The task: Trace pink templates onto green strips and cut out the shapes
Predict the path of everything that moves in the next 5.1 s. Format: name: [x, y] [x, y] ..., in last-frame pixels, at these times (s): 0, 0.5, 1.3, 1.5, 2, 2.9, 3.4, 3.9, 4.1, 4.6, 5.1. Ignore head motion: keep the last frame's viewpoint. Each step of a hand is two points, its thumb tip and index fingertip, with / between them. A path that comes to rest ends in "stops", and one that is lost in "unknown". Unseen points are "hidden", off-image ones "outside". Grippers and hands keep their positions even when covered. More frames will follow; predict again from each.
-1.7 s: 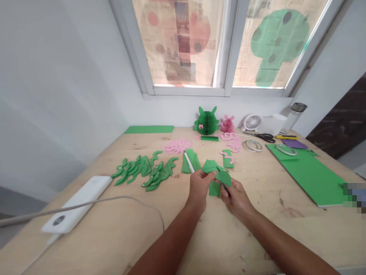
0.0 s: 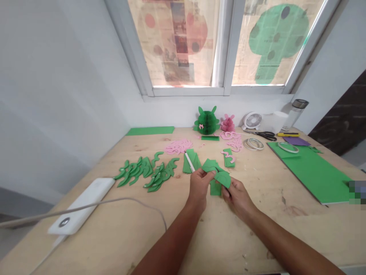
green paper piece: [222, 179] [222, 178] [220, 180] [219, 181] [218, 182] [216, 183] [216, 183] [214, 182] stops
small thread snips: [226, 189] [226, 190] [226, 191] [226, 191] [225, 190] [223, 182] [222, 180] [219, 177] stops
left hand: [217, 172]/[216, 170] [217, 171]/[216, 170] [215, 171]/[215, 171] [215, 171]/[214, 171] [215, 172]/[215, 172] [215, 173]/[216, 172] [214, 172]/[214, 171] [214, 171]/[213, 172] [215, 171]/[214, 171] [215, 172]/[215, 171] [214, 171]/[210, 174]

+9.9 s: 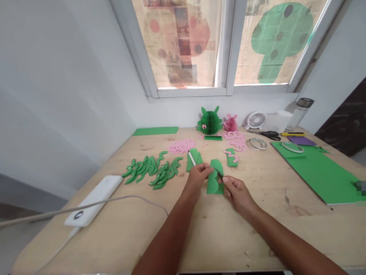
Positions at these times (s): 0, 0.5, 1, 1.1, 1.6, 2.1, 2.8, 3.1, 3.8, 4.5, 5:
green paper piece: [213, 181] [214, 181] [214, 181] [214, 181] [215, 181] [217, 181] [218, 182] stops
left hand: [215, 169]/[211, 174] [215, 170]/[211, 174] [215, 170]/[211, 174] [215, 169]/[211, 173] [214, 169]/[211, 173] [217, 168]/[213, 172] [216, 168]/[213, 172] [218, 168]/[215, 173] [220, 170]/[218, 175] stops
right hand: [223, 177]/[220, 185] [223, 177]/[220, 186] [223, 177]/[220, 186] [223, 177]/[221, 186] [223, 178]/[222, 187] [224, 177]/[227, 188] [224, 177]/[228, 190] [224, 177]/[227, 189] [225, 176]/[226, 187] [224, 177]/[227, 187] [224, 176]/[229, 189]

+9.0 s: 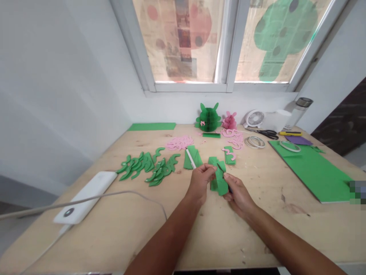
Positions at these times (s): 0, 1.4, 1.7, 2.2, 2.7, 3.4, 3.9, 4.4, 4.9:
green paper piece: [221, 179] [221, 179] [221, 179] [221, 180] [219, 182] [217, 183] [215, 183] [213, 184] [210, 185]

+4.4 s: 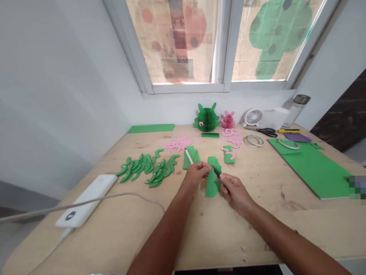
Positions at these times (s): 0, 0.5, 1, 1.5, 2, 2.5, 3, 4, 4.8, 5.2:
green paper piece: [212, 183] [209, 184] [209, 184] [211, 183] [208, 185] [207, 186] [209, 185] [218, 177] [212, 167] [205, 165]
small thread snips: [218, 174] [217, 175] [217, 175] [218, 175] [218, 176] [217, 177] [221, 175] [229, 171] [232, 168] [233, 171]
left hand: [213, 168]/[210, 172] [212, 169]/[209, 172] [212, 170]/[209, 173] [214, 168]/[211, 172] [214, 170]/[211, 174] [213, 172]/[210, 175] [213, 170]/[210, 173] [222, 175]/[216, 176] [221, 173]/[216, 175] [215, 166]/[211, 168]
right hand: [220, 175]/[221, 185] [220, 175]/[219, 186] [219, 175]/[219, 186] [220, 175]/[221, 185] [219, 175]/[221, 187] [219, 175]/[218, 186] [222, 172]/[220, 182] [220, 175]/[223, 178] [223, 173]/[227, 176] [233, 165]/[228, 173]

